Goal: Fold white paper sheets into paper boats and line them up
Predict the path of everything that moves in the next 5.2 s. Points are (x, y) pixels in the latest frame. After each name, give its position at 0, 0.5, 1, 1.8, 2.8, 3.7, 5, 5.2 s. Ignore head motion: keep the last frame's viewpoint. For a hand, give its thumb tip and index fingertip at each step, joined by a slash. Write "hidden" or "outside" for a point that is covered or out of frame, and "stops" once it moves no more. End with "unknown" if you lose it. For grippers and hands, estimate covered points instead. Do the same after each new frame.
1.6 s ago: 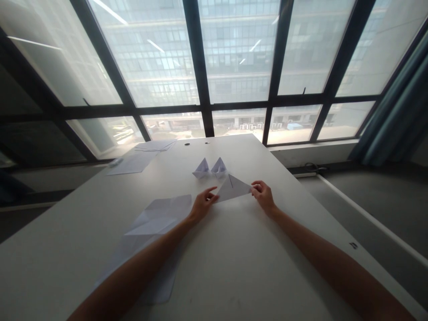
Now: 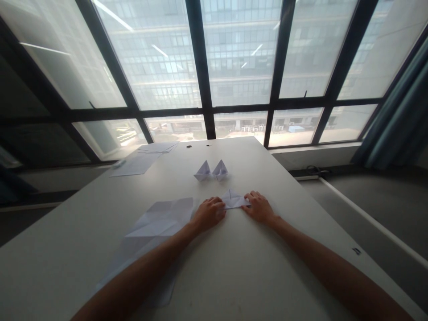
left hand: (224, 211)/(227, 207) (224, 210)/(226, 201) (221, 202)/(226, 195) (216, 194)/(221, 192) (226, 203)/(219, 187) (232, 210)/(230, 206) (228, 202)/(229, 207) (227, 202)/(229, 203)
right hand: (244, 206)/(245, 200) (241, 207)/(240, 202) (242, 201)/(242, 187) (244, 199)/(237, 197) (239, 202)/(240, 190) (236, 208)/(236, 205) (240, 200)/(240, 201) (240, 201)/(241, 200)

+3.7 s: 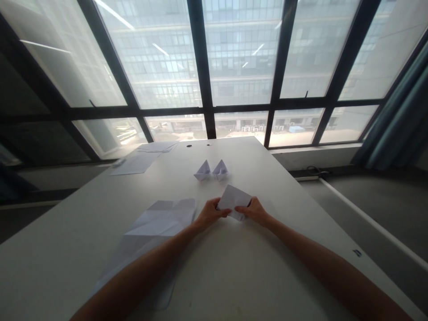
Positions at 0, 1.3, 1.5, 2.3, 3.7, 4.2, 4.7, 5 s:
left hand: (232, 210)/(230, 206) (228, 202)/(229, 207) (227, 202)/(229, 203) (227, 206)/(227, 200) (224, 200)/(224, 192) (227, 204)/(226, 201) (227, 208)/(229, 208) (225, 204)/(228, 199)
right hand: (236, 208)/(236, 205) (240, 200)/(240, 201) (240, 201)/(241, 200) (242, 198)/(242, 197) (244, 197)/(243, 188) (240, 201)/(240, 202) (242, 204)/(239, 206) (241, 203)/(238, 202)

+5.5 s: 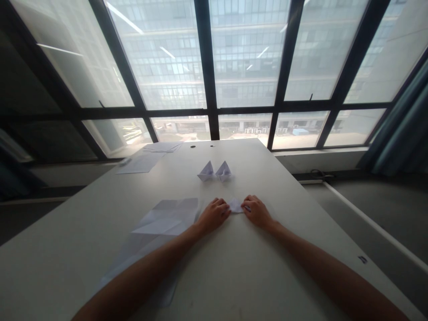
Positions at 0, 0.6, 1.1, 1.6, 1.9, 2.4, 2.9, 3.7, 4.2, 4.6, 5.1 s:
white folded paper boat: (235, 207) (233, 207) (235, 208) (239, 206) (244, 203) (239, 198) (242, 198) (241, 207) (242, 198) (238, 192) (233, 199)
left hand: (230, 211)/(231, 210) (230, 214)/(230, 214) (234, 215)/(232, 209) (233, 207)/(234, 209) (236, 205)/(240, 203) (229, 192)/(235, 193) (240, 204)/(237, 189) (241, 200)/(237, 209) (232, 192)/(236, 195) (222, 186)/(225, 187) (234, 194)/(230, 188)
right hand: (244, 207)/(241, 208) (237, 214)/(235, 211) (237, 213)/(235, 211) (239, 208)/(236, 205) (246, 202)/(246, 189) (242, 203)/(239, 193) (247, 200)/(247, 186) (242, 201)/(243, 205) (251, 192)/(252, 199) (255, 191)/(255, 191) (244, 204)/(243, 204)

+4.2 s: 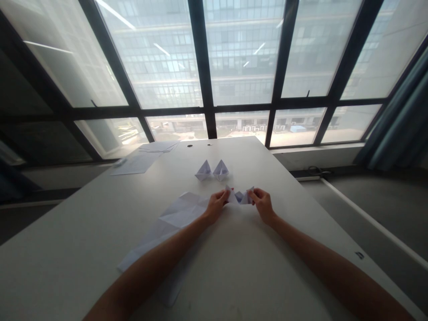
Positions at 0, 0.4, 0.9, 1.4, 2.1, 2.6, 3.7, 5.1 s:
white folded paper boat: (239, 197) (236, 191) (231, 198) (235, 202) (238, 209) (236, 202) (239, 192) (241, 203)
left hand: (229, 191)/(233, 194) (219, 185)/(222, 186) (231, 194)/(228, 187) (234, 196)/(237, 199) (225, 188)/(233, 192) (233, 194)/(236, 197) (236, 196)/(237, 187) (237, 202)/(240, 203)
right hand: (249, 191)/(250, 197) (252, 190)/(252, 190) (242, 203)/(241, 203) (240, 204)/(242, 212) (238, 213)/(246, 217) (238, 209)/(240, 214) (239, 202)/(238, 192) (247, 200)/(244, 193)

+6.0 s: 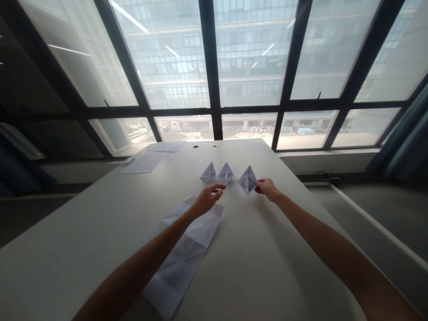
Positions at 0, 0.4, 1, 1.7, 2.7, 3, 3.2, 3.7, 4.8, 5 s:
creased white paper sheet: (187, 243) (181, 247) (214, 245) (244, 233) (244, 231) (244, 230) (243, 229) (243, 230) (243, 230) (239, 226)
left hand: (223, 192)/(226, 190) (195, 236)/(205, 223) (229, 239)/(232, 219) (234, 213)/(233, 200) (232, 232)/(232, 208) stops
right hand: (251, 184)/(256, 184) (248, 177)/(252, 174) (267, 170)/(267, 169) (251, 208)/(246, 204) (255, 207)/(253, 197) (249, 216)/(245, 206) (249, 216)/(245, 207) (249, 217)/(245, 207) (248, 222)/(244, 208) (247, 230)/(243, 211)

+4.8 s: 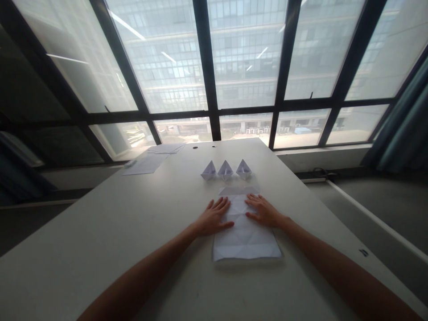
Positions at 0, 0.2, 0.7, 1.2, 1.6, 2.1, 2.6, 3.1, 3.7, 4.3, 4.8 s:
creased white paper sheet: (243, 221) (240, 218) (238, 212) (234, 205) (237, 211) (239, 217) (238, 217) hidden hidden hidden (239, 215)
left hand: (233, 224)/(232, 202) (231, 222)/(229, 200) (225, 207)/(227, 207) (218, 193)/(217, 199) (222, 201)/(225, 192) (238, 223)/(239, 204) unknown
right hand: (248, 214)/(244, 201) (247, 221)/(243, 204) (249, 207)/(248, 208) (251, 196)/(250, 194) (252, 201)/(252, 192) (244, 209)/(239, 195) (238, 218)/(238, 200) unknown

